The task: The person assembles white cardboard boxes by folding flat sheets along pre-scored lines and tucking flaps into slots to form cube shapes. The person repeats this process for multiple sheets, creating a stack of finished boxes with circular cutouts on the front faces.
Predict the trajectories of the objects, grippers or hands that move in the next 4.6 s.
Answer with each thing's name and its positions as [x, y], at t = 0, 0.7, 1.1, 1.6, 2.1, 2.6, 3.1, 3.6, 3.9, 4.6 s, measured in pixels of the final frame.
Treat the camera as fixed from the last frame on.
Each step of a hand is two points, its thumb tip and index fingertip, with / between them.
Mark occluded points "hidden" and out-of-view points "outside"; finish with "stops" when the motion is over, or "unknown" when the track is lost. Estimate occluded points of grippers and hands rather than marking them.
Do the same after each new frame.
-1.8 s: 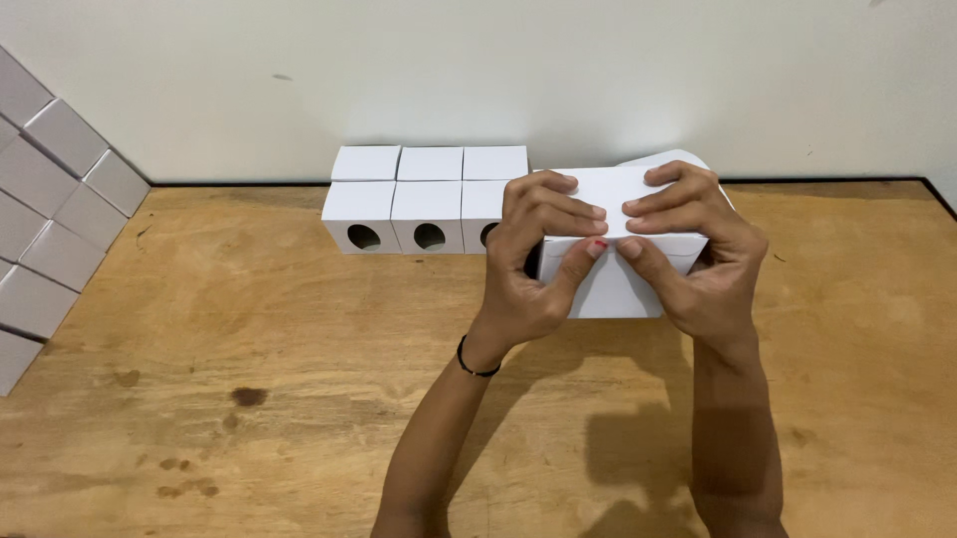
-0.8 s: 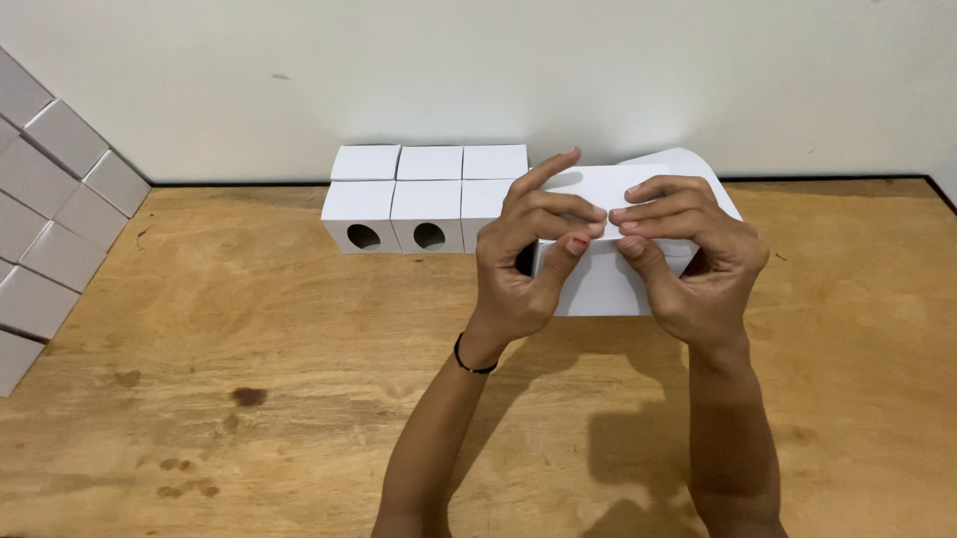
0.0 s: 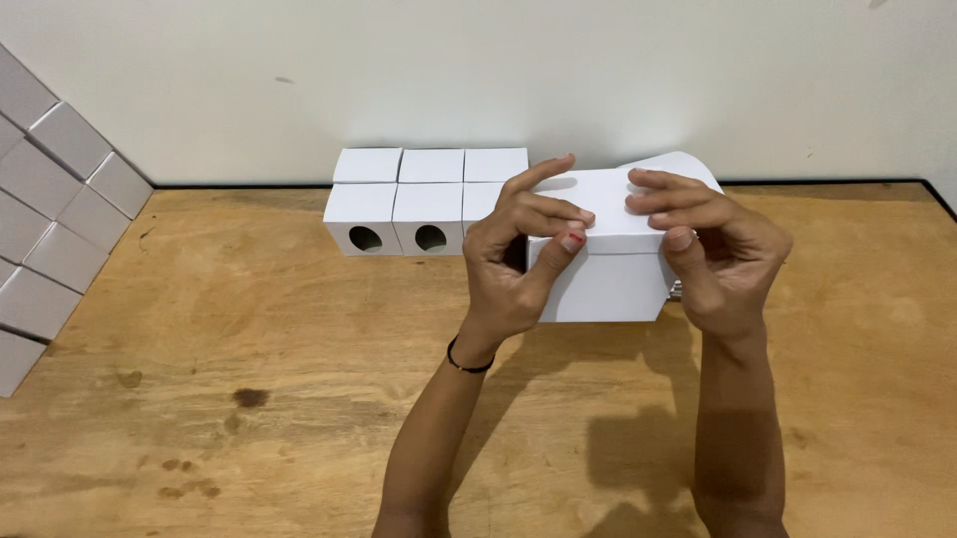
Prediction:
white cardboard box with oval cutout: [607, 248] [604, 244] [613, 241] [615, 259] [615, 260] [617, 260] [604, 235] [589, 223] [604, 192] [574, 224]
left hand: [576, 228]/[576, 241] [526, 230]/[536, 147] [589, 246]/[561, 149] [605, 273]/[589, 163] [606, 284]/[588, 158] [606, 275]/[597, 168] [566, 234]/[557, 152] [527, 196]/[531, 132] [597, 240]/[534, 124] [522, 211]/[547, 138]
right hand: [671, 227]/[657, 225] [697, 204]/[673, 213] [688, 207]/[685, 195] [631, 256]/[630, 216] [649, 245]/[639, 224] [664, 257]/[629, 237] [656, 240]/[654, 208] [633, 258]/[667, 173] [587, 239]/[652, 166] [623, 236]/[658, 133]

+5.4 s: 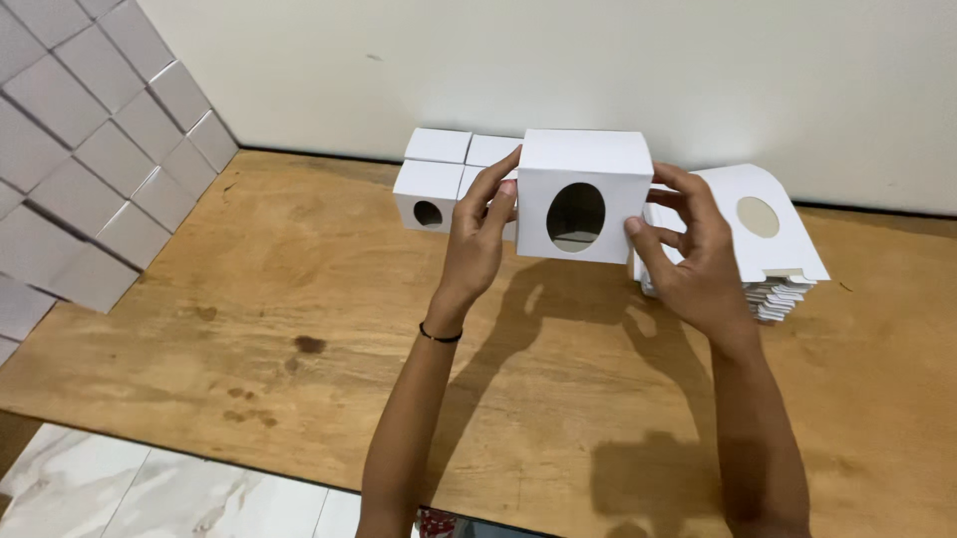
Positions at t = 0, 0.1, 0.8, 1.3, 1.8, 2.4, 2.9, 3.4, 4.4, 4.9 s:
white cardboard box with oval cutout: [582, 196] [525, 201] [406, 233] [384, 234] [389, 236] [388, 235] [388, 232] [392, 231] [394, 230] [412, 247]
left hand: [512, 183]/[523, 148] [486, 185]/[497, 153] [414, 247]/[417, 225] [404, 243]/[399, 225] [406, 245]/[401, 228] [404, 243]/[401, 225] [403, 243]/[399, 226] [402, 244]/[399, 228] [402, 242]/[397, 226] [399, 245]/[383, 222]
right hand: [633, 223]/[653, 164] [592, 229]/[609, 175] [473, 261]/[480, 228] [459, 270]/[462, 233] [462, 267]/[465, 235] [462, 264]/[465, 234] [462, 266]/[466, 235] [461, 267]/[466, 239] [461, 266]/[465, 238] [461, 270]/[470, 231]

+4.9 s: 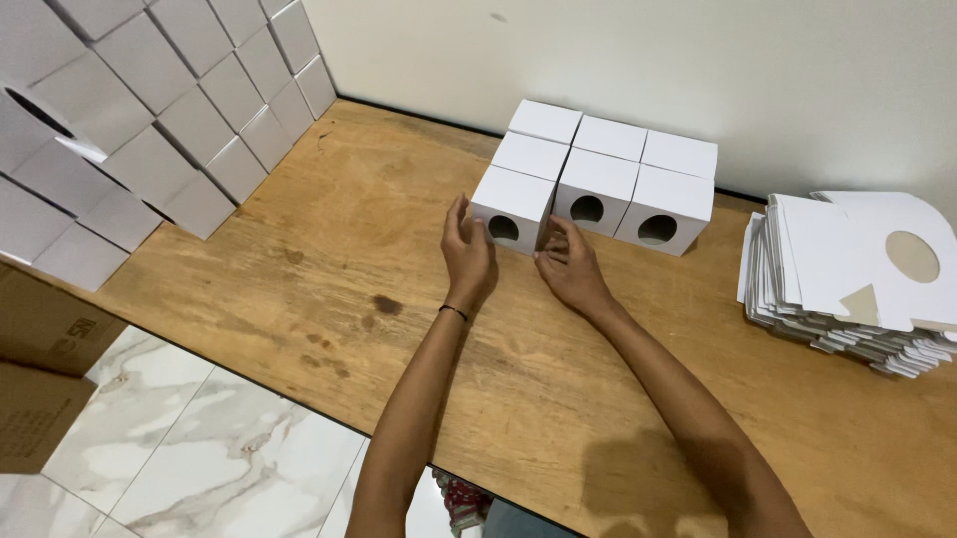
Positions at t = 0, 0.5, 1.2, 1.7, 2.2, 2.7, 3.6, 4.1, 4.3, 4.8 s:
white cardboard box blank with oval cutout: [867, 259] [867, 259] [760, 224] [757, 200] [841, 161] [953, 168] [853, 252] [869, 247] [877, 247] [888, 220]
left hand: [479, 221]/[464, 196] [573, 202]/[590, 209] [763, 215]/[777, 203] [743, 232]/[743, 205] [784, 182]/[772, 183] [849, 203]/[892, 205] [887, 294]/[907, 188] [882, 304]/[854, 159] [869, 283]/[848, 148] [852, 226]/[823, 221]
right hand: [536, 256]/[551, 218] [623, 241]/[639, 201] [822, 231]/[846, 209] [811, 227]/[838, 221] outside/[955, 213] [914, 241]/outside [834, 318]/[876, 203] [872, 342]/[888, 207] [870, 348]/[885, 206] [883, 249]/[927, 226]

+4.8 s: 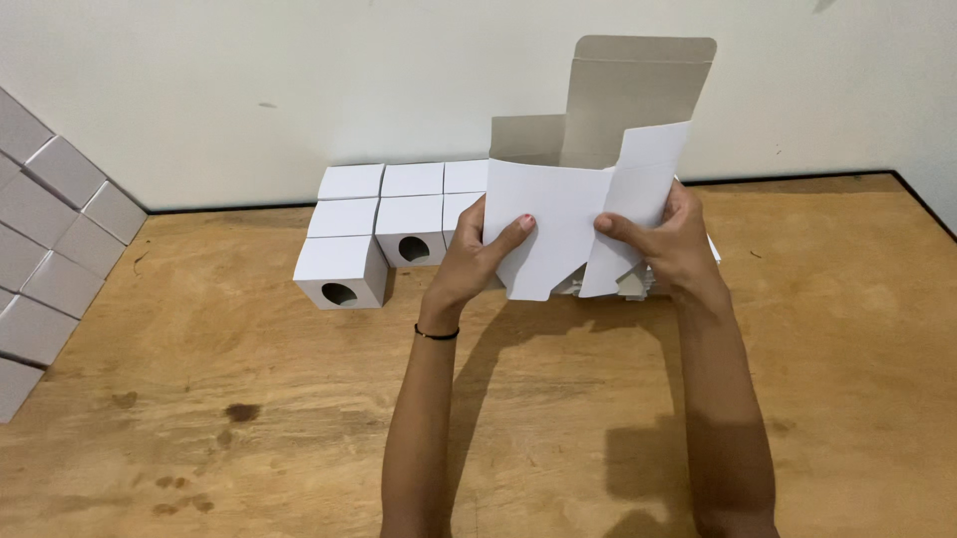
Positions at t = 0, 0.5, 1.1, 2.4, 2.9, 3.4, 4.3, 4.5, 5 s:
white cardboard box blank with oval cutout: [589, 194] [590, 207] [588, 227] [592, 157] [592, 143] [590, 138] [497, 185] [513, 197] [535, 212]
left hand: [541, 215]/[534, 213] [497, 185]/[508, 204] [477, 187]/[512, 218] [473, 189]/[504, 223] [470, 192]/[502, 221] [474, 188]/[501, 227] [497, 169]/[458, 143] [503, 176]/[492, 156] [520, 179]/[531, 168]
right hand: [583, 222]/[615, 191] [626, 172]/[628, 194] [691, 175]/[652, 221] [690, 182]/[663, 231] [680, 180]/[658, 225] [694, 173]/[668, 217] [604, 229]/[577, 200] [575, 289]/[570, 194] [562, 306]/[555, 210]

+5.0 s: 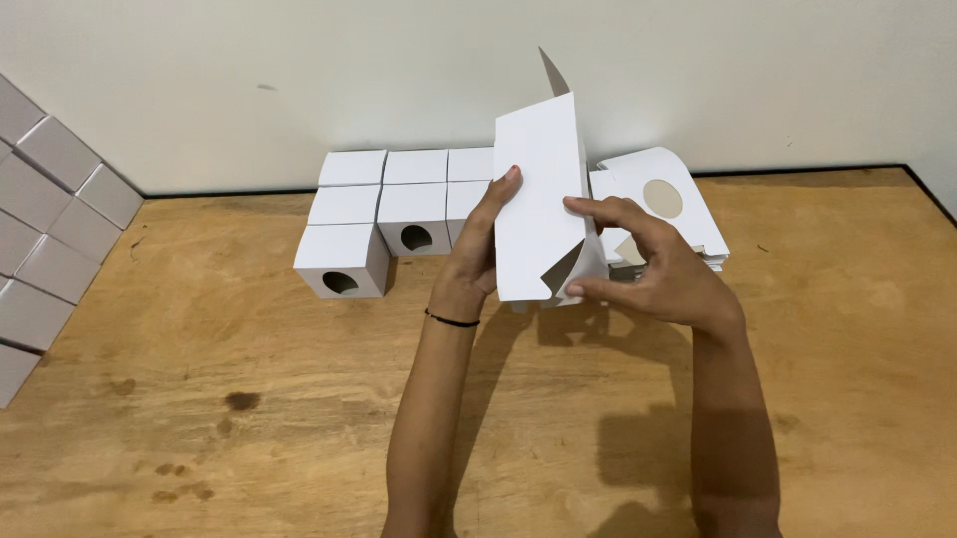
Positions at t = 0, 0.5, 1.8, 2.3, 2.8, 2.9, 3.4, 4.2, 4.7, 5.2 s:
white cardboard box blank with oval cutout: [544, 202] [608, 168] [632, 152] [620, 161] [566, 162] [558, 169] [607, 162] [587, 247] stops
left hand: [530, 167]/[539, 157] [555, 235]/[499, 146] [590, 222]/[581, 166] [596, 243]/[520, 180] [524, 200]/[480, 166] [530, 203]/[498, 176] [558, 199]/[530, 172] [579, 216]/[588, 227] [589, 224]/[593, 235] [581, 228]/[577, 239]
right hand: [570, 298]/[566, 199] [620, 220]/[650, 158] [697, 172]/[727, 161] [687, 164]/[693, 169] [588, 216]/[686, 152] [578, 232]/[626, 198] [601, 201]/[605, 202] [600, 219]/[600, 223] [603, 222]/[605, 231] [612, 225]/[611, 238]

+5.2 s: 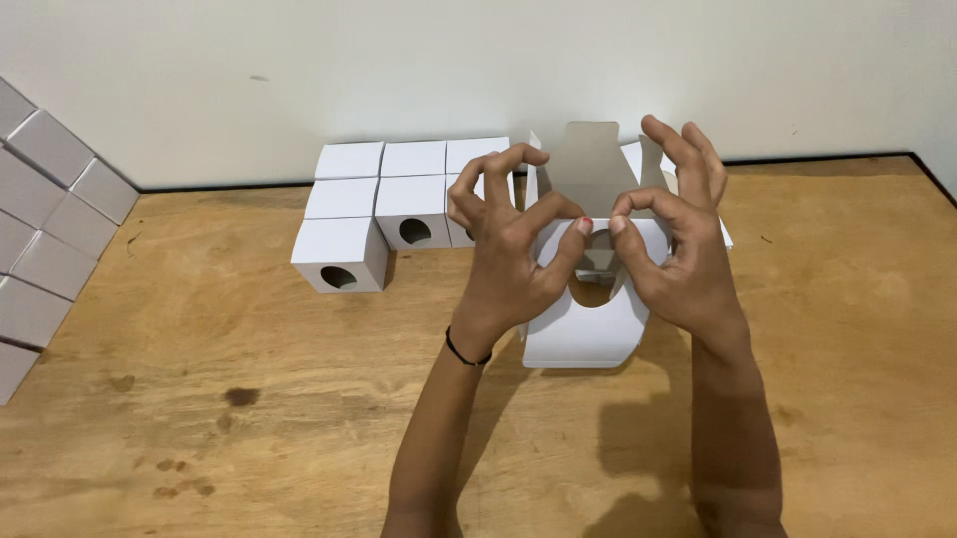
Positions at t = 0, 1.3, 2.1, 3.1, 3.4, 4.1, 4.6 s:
white cardboard box blank with oval cutout: [594, 244] [604, 224] [613, 236] [586, 222] [590, 223] [576, 216] [582, 206]
left hand: [582, 220]/[578, 231] [585, 225]/[577, 244] [574, 227]/[570, 239] [575, 221]/[570, 235] [580, 221]/[577, 232] [563, 209]/[556, 226] [567, 233]/[478, 149]
right hand: [615, 216]/[613, 230] [603, 228]/[600, 242] [627, 214]/[625, 237] [626, 203]/[632, 232] [612, 208]/[642, 234] [619, 194]/[636, 218] [650, 187]/[649, 207]

